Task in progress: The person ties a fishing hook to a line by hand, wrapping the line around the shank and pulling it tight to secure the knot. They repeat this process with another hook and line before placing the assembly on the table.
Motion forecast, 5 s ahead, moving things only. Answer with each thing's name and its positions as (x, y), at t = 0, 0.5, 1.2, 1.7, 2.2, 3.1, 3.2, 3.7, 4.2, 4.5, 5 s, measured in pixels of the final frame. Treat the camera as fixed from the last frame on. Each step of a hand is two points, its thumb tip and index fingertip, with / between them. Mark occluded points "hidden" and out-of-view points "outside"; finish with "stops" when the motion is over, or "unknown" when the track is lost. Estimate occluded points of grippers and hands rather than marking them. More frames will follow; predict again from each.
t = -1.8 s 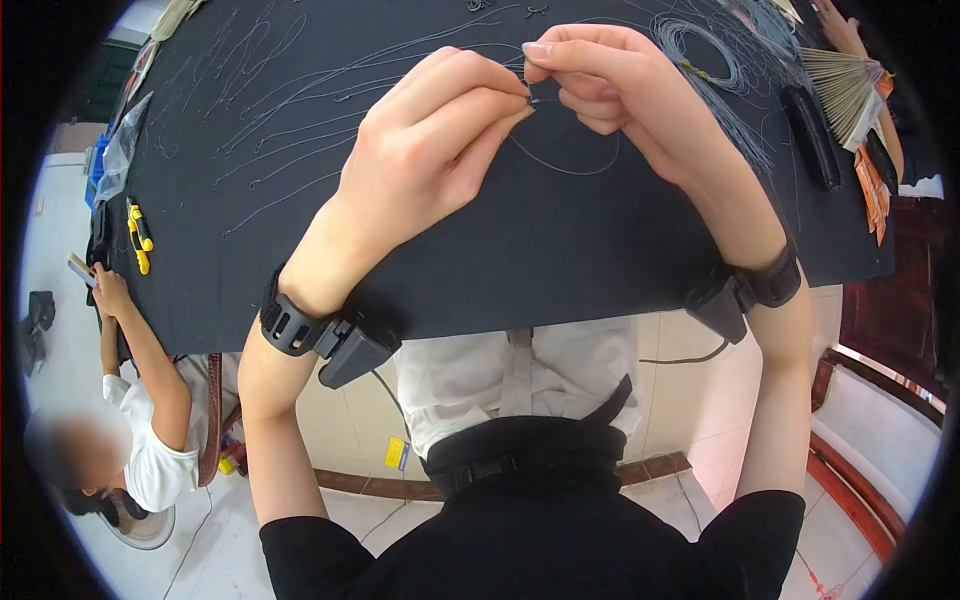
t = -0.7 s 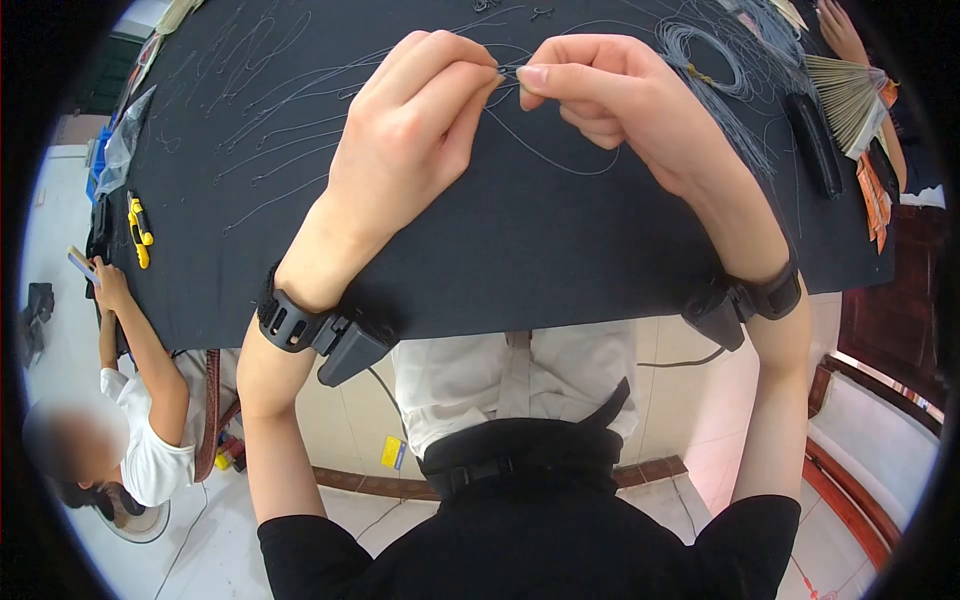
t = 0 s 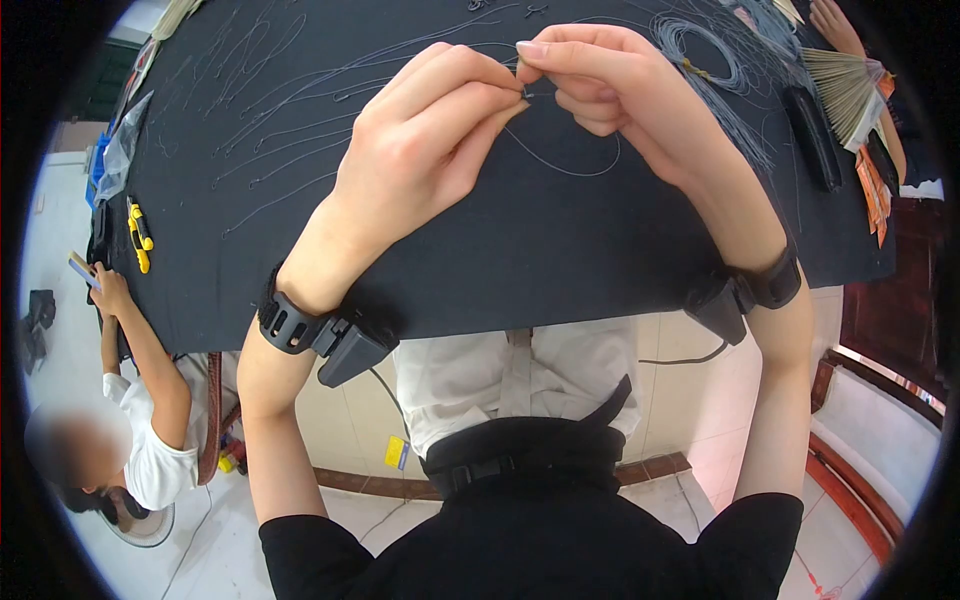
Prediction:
grey fishing line with hook: (570, 172) (571, 173) (530, 123) (528, 117) (537, 115) (532, 126) (532, 126) (535, 106) (538, 117) (523, 115) (533, 11)
left hand: (509, 107)/(508, 96) (506, 105)/(509, 96) (436, 43)/(442, 31) (473, 67)/(475, 58) (481, 71)/(481, 47) (486, 78)/(488, 64) (489, 78)/(484, 69) (481, 78)/(481, 64) (464, 44)/(478, 37) (479, 56)/(489, 47) (464, 51)/(470, 50)
right hand: (531, 50)/(532, 87) (522, 71)/(521, 101) (565, 15)/(530, 46) (532, 35)/(507, 62) (523, 55)/(508, 67) (517, 64)/(504, 78) (519, 61)/(506, 76) (526, 56)/(523, 69) (552, 26)/(530, 33) (520, 43)/(503, 53) outside

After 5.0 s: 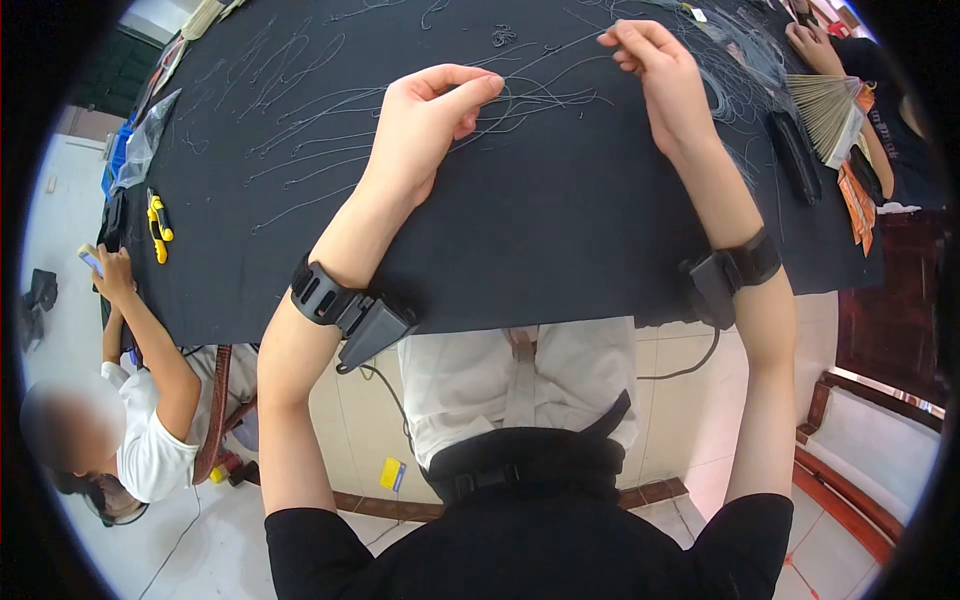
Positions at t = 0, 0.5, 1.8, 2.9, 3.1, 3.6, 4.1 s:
grey fishing line with hook: (552, 52) (582, 51) (627, 75) (620, 75) (622, 75) (544, 89) (441, 144)
left hand: (498, 83)/(500, 82) (492, 82)/(504, 89) (518, 111)/(523, 107) (503, 97)/(512, 90) (502, 96)/(511, 87) (399, 158)/(403, 144) (246, 238)/(247, 233)
right hand: (624, 29)/(608, 32) (697, 23)/(681, 18) (763, 29)/(755, 29) (767, 34)/(757, 32) (765, 33)/(754, 32) (754, 25)/(740, 25) (679, 40)/(672, 35)

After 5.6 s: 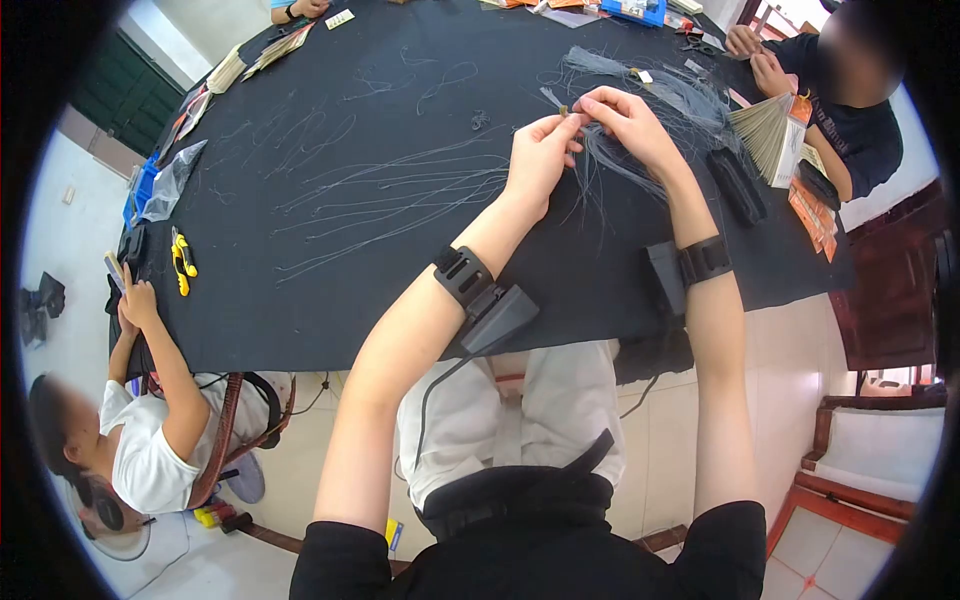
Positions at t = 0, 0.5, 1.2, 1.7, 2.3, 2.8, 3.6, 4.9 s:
grey fishing line: hidden hidden (634, 101) (618, 115) (594, 134) (608, 125) (449, 261) (459, 255)
coiled bundle of grey lines: (600, 147) (589, 145) (603, 149) (582, 148) (665, 139) stops
left hand: (580, 120)/(588, 122) (561, 111)/(571, 110) (577, 124)/(571, 126) (538, 122)/(541, 109) (536, 119)/(538, 103) (598, 132)/(605, 126) (318, 297)/(319, 292) (470, 228)/(475, 186)
right hand: (582, 103)/(577, 110) (587, 118)/(589, 125) (686, 70)/(683, 77) (574, 162)/(591, 152) (669, 135)/(677, 135) (613, 128)/(617, 129) (608, 219)/(611, 217) (515, 193)/(512, 204)

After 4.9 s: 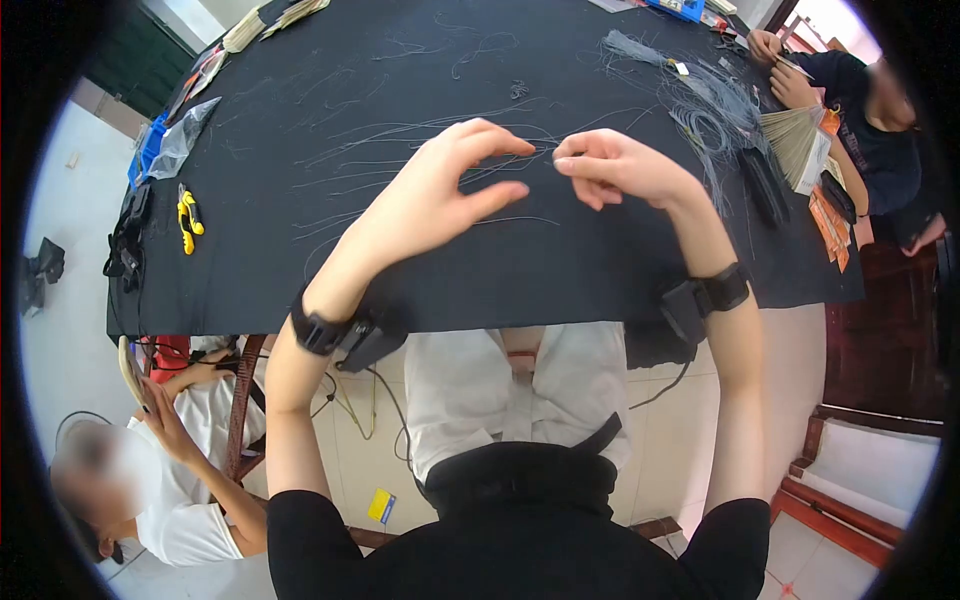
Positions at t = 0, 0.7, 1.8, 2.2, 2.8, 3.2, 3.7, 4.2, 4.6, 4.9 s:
grey fishing line: (502, 219) (511, 215) (359, 222) (363, 221) (366, 221) stops
small fishing hook: (552, 151) (538, 175) stops
left hand: (517, 192)/(524, 151) (531, 185)/(531, 173) (529, 178)/(532, 179) (526, 170)/(530, 170) (521, 179)/(528, 179) (524, 176)/(527, 177) (530, 177)/(534, 177) stops
right hand: (560, 163)/(553, 175) (546, 176)/(542, 190) (549, 172)/(547, 180) (553, 161)/(548, 153) (555, 178)/(557, 177) (545, 181)/(545, 169) (548, 174)/(548, 168) (549, 172)/(552, 168) (553, 173)/(553, 169) (547, 180)/(549, 173)

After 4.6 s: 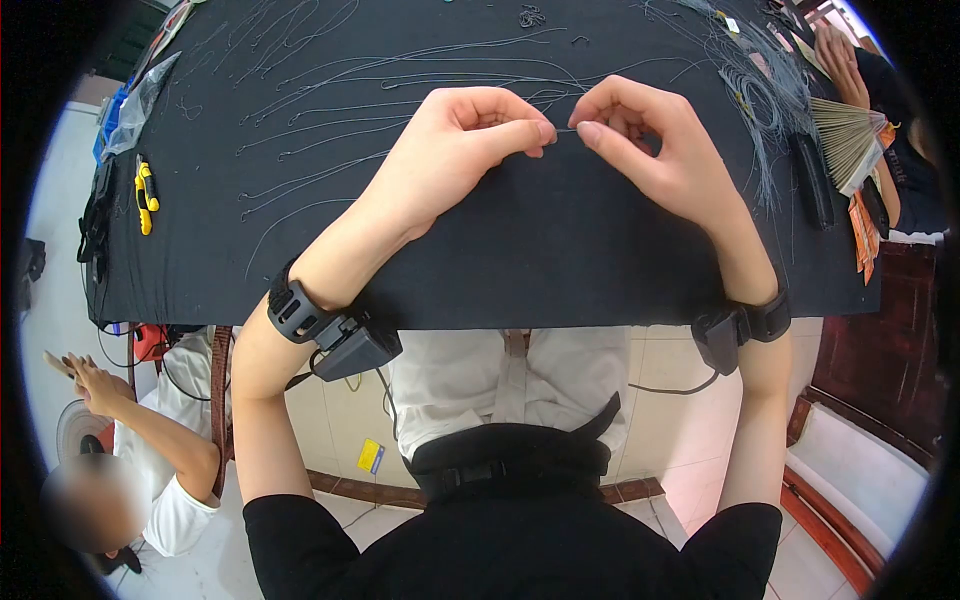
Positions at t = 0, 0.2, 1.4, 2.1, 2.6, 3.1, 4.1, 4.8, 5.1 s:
grey fishing line: (322, 202) (323, 202) (327, 200) (327, 199) (325, 201) (324, 201) (464, 256) (634, 71) (607, 123)
left hand: (547, 130)/(552, 134) (551, 135)/(556, 140) (548, 131)/(548, 134) (556, 133)/(552, 134) (554, 129)/(553, 132) (553, 132)/(552, 133) (547, 96)/(552, 103) (508, 68)/(511, 77) (510, 89)/(506, 93)
right hand: (584, 135)/(583, 127) (574, 144)/(576, 133) (586, 135)/(583, 127) (578, 135)/(581, 127) (579, 142)/(576, 126) (588, 144)/(567, 113) (506, 205)/(501, 226) (786, 22)/(775, 20) (682, 29)/(649, 10)

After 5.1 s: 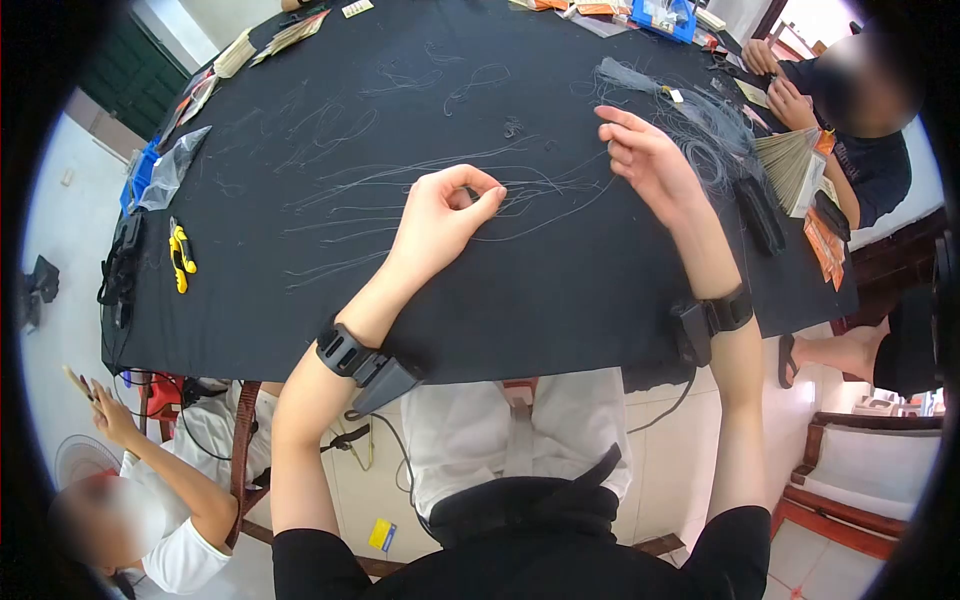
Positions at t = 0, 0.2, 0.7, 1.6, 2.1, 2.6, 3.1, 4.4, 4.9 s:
grey fishing line: (570, 211) (556, 217) (566, 249) (555, 267) (557, 269) (558, 286) (557, 271) (561, 255) (560, 255)
small fishing hook: hidden (520, 192) (540, 221) (536, 225) (532, 221) (538, 222) (533, 221) stops
left hand: (498, 194)/(496, 197) (509, 200)/(508, 197) (527, 226)/(529, 217) (520, 230)/(526, 220) (518, 229)/(522, 219) (521, 228)/(532, 217) (515, 225)/(523, 217) (510, 216)/(519, 205) (511, 218)/(520, 205)
right hand: (618, 125)/(596, 111) (588, 149)/(574, 134) (554, 187)/(538, 177) (540, 206)/(523, 198) (544, 197)/(530, 188) (540, 202)/(524, 195) (542, 202)/(530, 195) (557, 206)/(556, 207) (555, 208)/(557, 210)

